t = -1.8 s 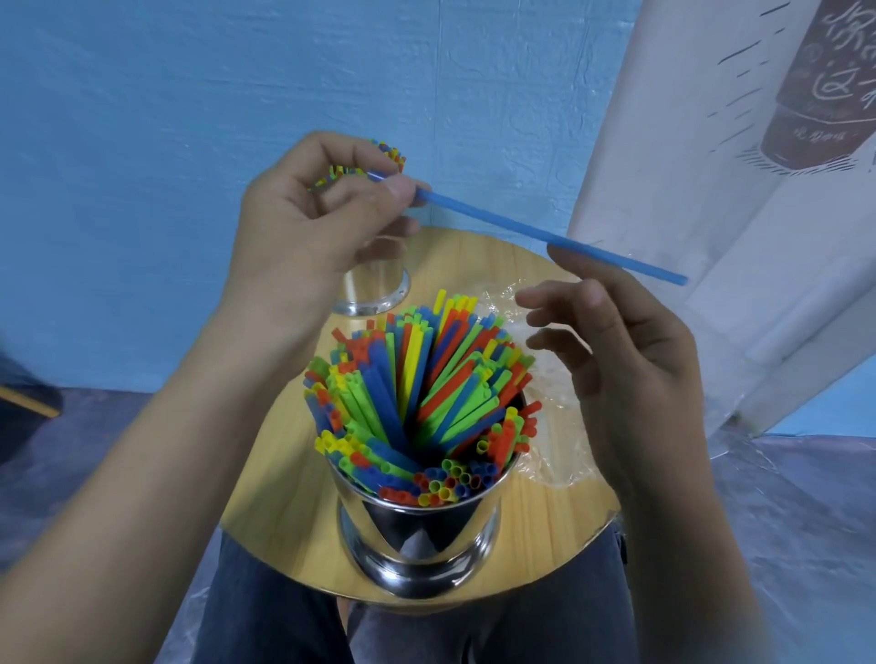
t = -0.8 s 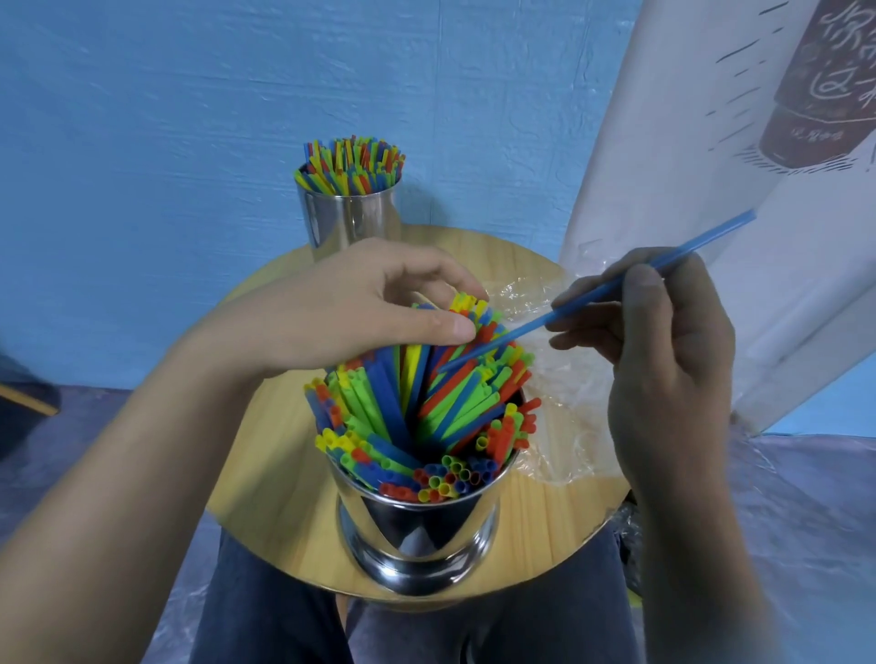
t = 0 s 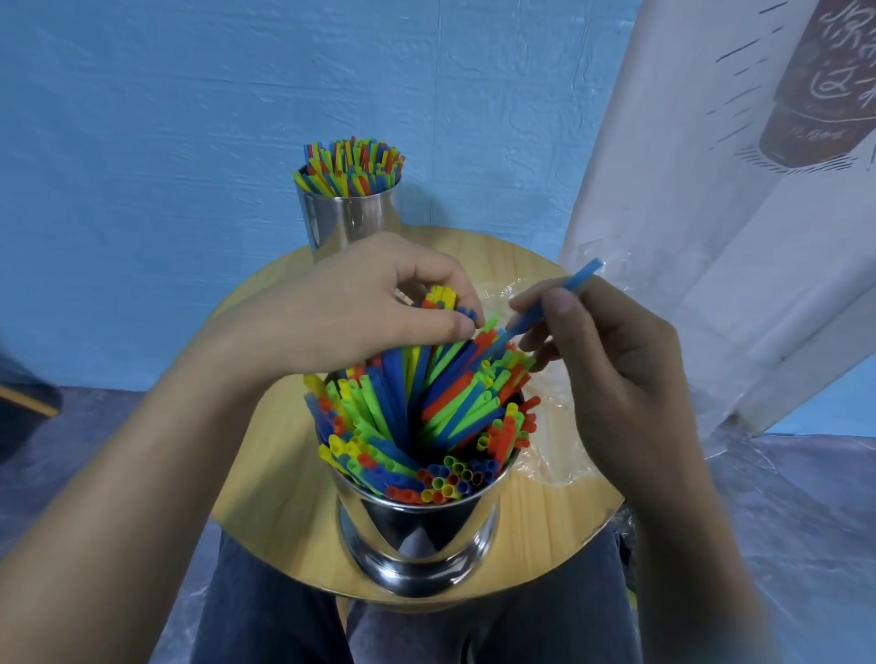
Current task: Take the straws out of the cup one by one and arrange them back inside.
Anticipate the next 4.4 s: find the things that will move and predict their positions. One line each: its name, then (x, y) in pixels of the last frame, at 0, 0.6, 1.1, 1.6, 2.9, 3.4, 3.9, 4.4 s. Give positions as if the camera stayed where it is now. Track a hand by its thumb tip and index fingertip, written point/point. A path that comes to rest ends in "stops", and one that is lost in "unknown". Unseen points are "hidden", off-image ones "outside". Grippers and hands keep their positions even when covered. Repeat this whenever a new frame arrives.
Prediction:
blue plastic straw: hidden (445, 270) (375, 212) (432, 237) hidden hidden hidden hidden
left hand: (474, 324)/(479, 327) (441, 202)/(457, 185) (270, 90)/(268, 83) (301, 160)/(290, 170) (425, 306)/(445, 302) (441, 314)/(455, 307) (455, 353)/(469, 314) (462, 345)/(455, 331)
right hand: (551, 292)/(516, 306) (505, 330)/(494, 334) (517, 313)/(500, 299) (545, 313)/(537, 291) (517, 327)/(474, 311) (518, 330)/(494, 323) (512, 326)/(474, 335) (504, 335)/(481, 347)

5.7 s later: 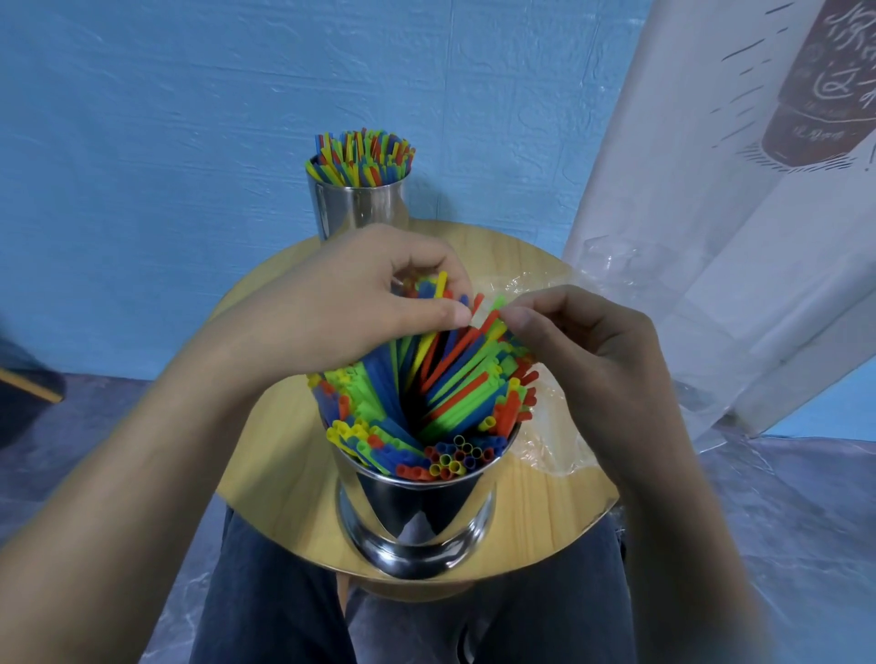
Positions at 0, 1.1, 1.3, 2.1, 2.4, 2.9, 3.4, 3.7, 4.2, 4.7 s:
red plastic straw: hidden (429, 220) (415, 181) (584, 300) (510, 330) hidden hidden hidden hidden hidden
left hand: (477, 314)/(470, 311) (399, 123)/(402, 123) (308, 79)/(305, 88) (443, 315)/(458, 301) (473, 321)/(464, 304) (473, 324)/(467, 312) (486, 333)/(478, 324) (491, 319)/(479, 317) (482, 308)/(477, 301) (467, 244)/(483, 232)
right hand: (518, 314)/(501, 327) (516, 313)/(503, 317) (516, 310)/(500, 303) (645, 267)/(624, 269) (535, 300)/(545, 274) (520, 302)/(500, 305) (503, 313)/(497, 314) (501, 313)/(492, 312) (510, 318)/(498, 318) (515, 311)/(497, 322)

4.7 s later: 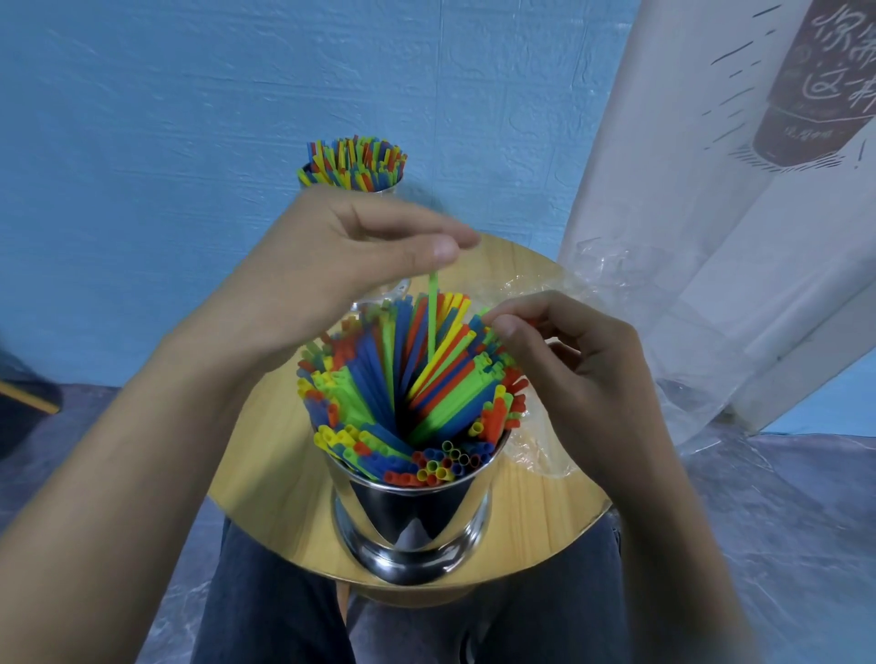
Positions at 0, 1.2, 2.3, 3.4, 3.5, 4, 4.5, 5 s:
green plastic straw: (433, 315) (557, 262) hidden hidden hidden hidden hidden hidden
left hand: (455, 249)/(471, 237) (410, 250)/(416, 248) (458, 346)/(484, 313) (431, 321)/(415, 311) (426, 326)/(424, 315) (421, 324)/(430, 316) (444, 328)/(444, 324) (432, 337)/(423, 303)
right hand: (504, 315)/(488, 326) (606, 262)/(590, 254) (498, 324)/(486, 329) (488, 300)/(444, 300) (448, 324)/(429, 307) (468, 330)/(443, 320) (459, 329)/(446, 335) (462, 328)/(449, 334)

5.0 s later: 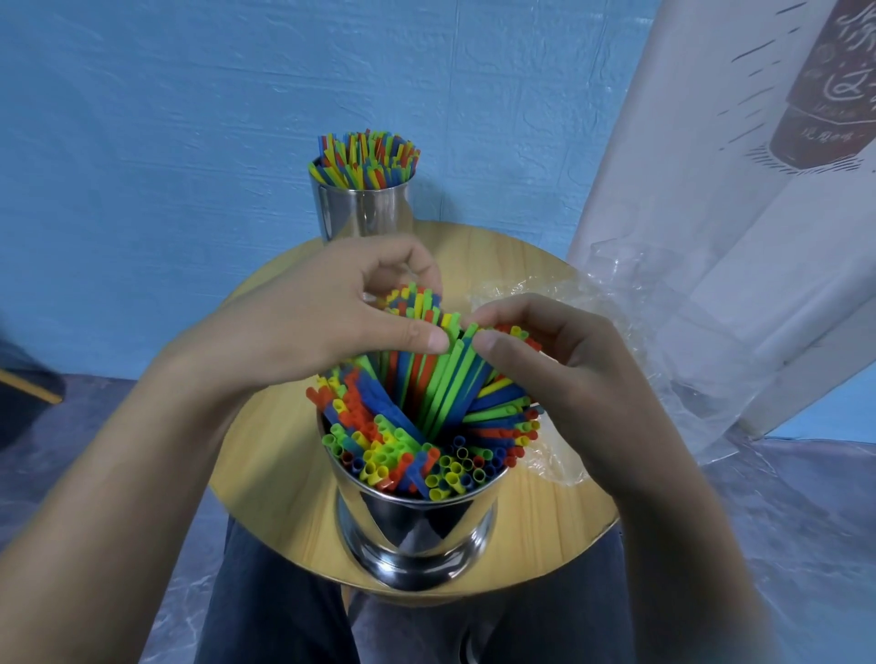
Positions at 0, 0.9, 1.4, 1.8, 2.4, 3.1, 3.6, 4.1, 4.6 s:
green plastic straw: hidden (437, 332) (394, 173) (538, 235) (538, 311) (471, 378) hidden hidden hidden
green plastic straw: hidden hidden hidden hidden hidden hidden (395, 274) (423, 251) (577, 253)
left hand: (453, 343)/(442, 306) (454, 278)/(453, 279) (273, 86)/(269, 94) (383, 208)/(385, 215) (437, 346)/(433, 324) (470, 304)/(467, 296) (378, 147)/(382, 163) (303, 133)/(310, 152) (416, 230)/(401, 250)
right hand: (482, 333)/(469, 339) (490, 330)/(468, 338) (531, 294)/(496, 299) (625, 259)/(585, 248) (594, 268)/(574, 263) (512, 302)/(491, 304) (502, 303)/(482, 321) (532, 303)/(512, 277) (624, 263)/(602, 245)

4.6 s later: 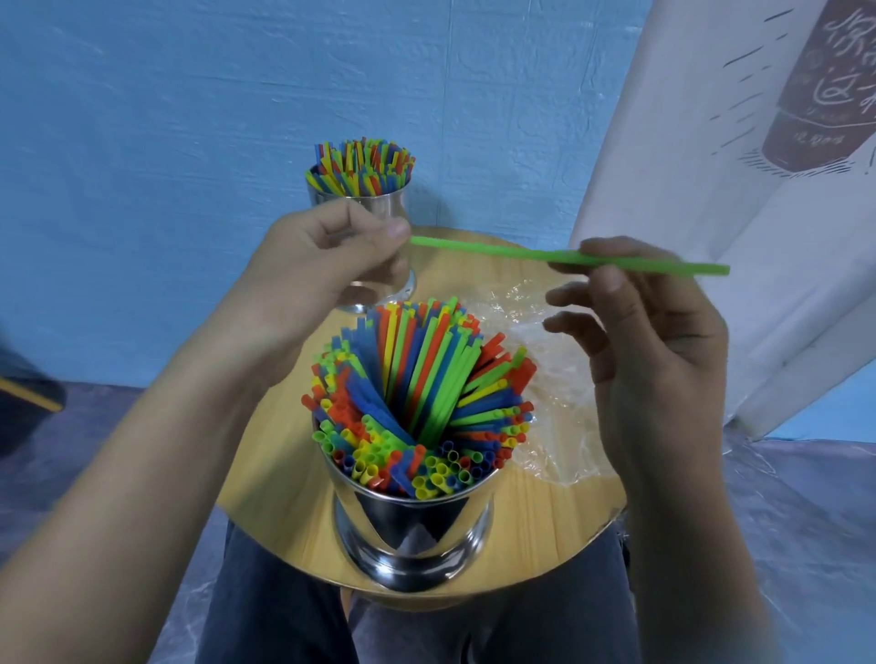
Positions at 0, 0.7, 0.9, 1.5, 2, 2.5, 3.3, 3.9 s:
green plastic straw: (564, 256) (515, 322) (502, 332) hidden hidden hidden hidden hidden
left hand: (408, 235)/(394, 255) (438, 340)/(464, 315) (441, 337)/(465, 314) (452, 345)/(469, 311) (462, 344)/(465, 326) (474, 345)/(466, 336) (480, 279)/(471, 283) (462, 233)/(470, 225)
right hand: (608, 266)/(587, 248) (521, 303)/(519, 283) (505, 314)/(539, 236) (496, 320)/(497, 320) (496, 331)/(488, 333) (499, 337)/(483, 338) (496, 338)/(481, 342) (502, 335)/(487, 345)

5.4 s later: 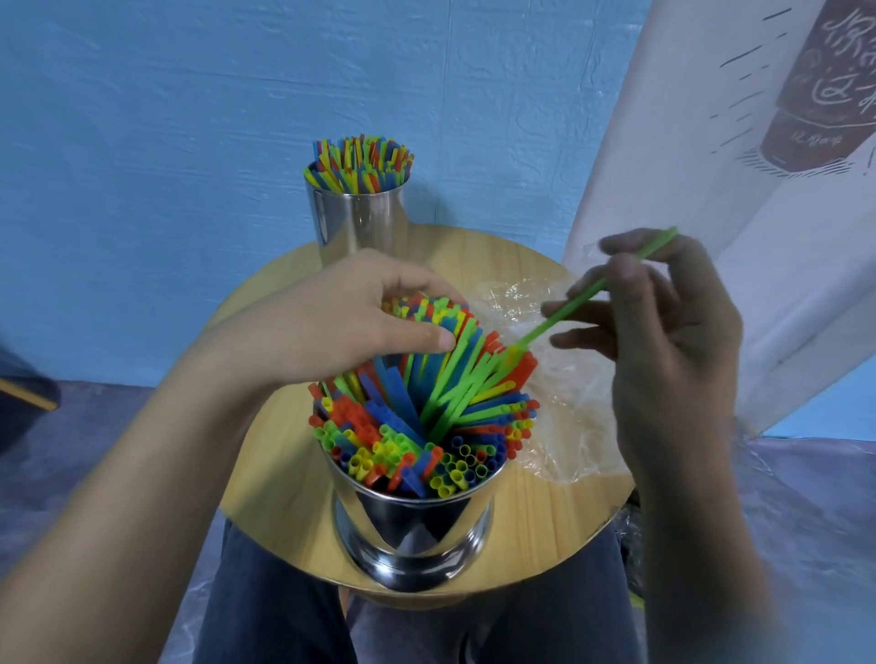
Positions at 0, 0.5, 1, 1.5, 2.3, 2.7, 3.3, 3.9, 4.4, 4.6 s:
green plastic straw: (550, 322) (489, 350) hidden hidden hidden hidden hidden hidden hidden hidden
green plastic straw: hidden hidden hidden (373, 249) (527, 258) (530, 283) (535, 322) (470, 347) hidden hidden
left hand: (453, 338)/(472, 315) (430, 343)/(410, 303) (440, 324)/(413, 302) (346, 135)/(335, 123) (384, 238)/(365, 250) (460, 367)/(478, 302) (451, 348)/(470, 313) (457, 345)/(460, 321) (473, 351)/(467, 325) (478, 346)/(464, 329)
right hand: (621, 257)/(603, 254) (514, 305)/(541, 276) (503, 317)/(491, 323) (493, 333)/(481, 337) (621, 271)/(610, 272) unknown

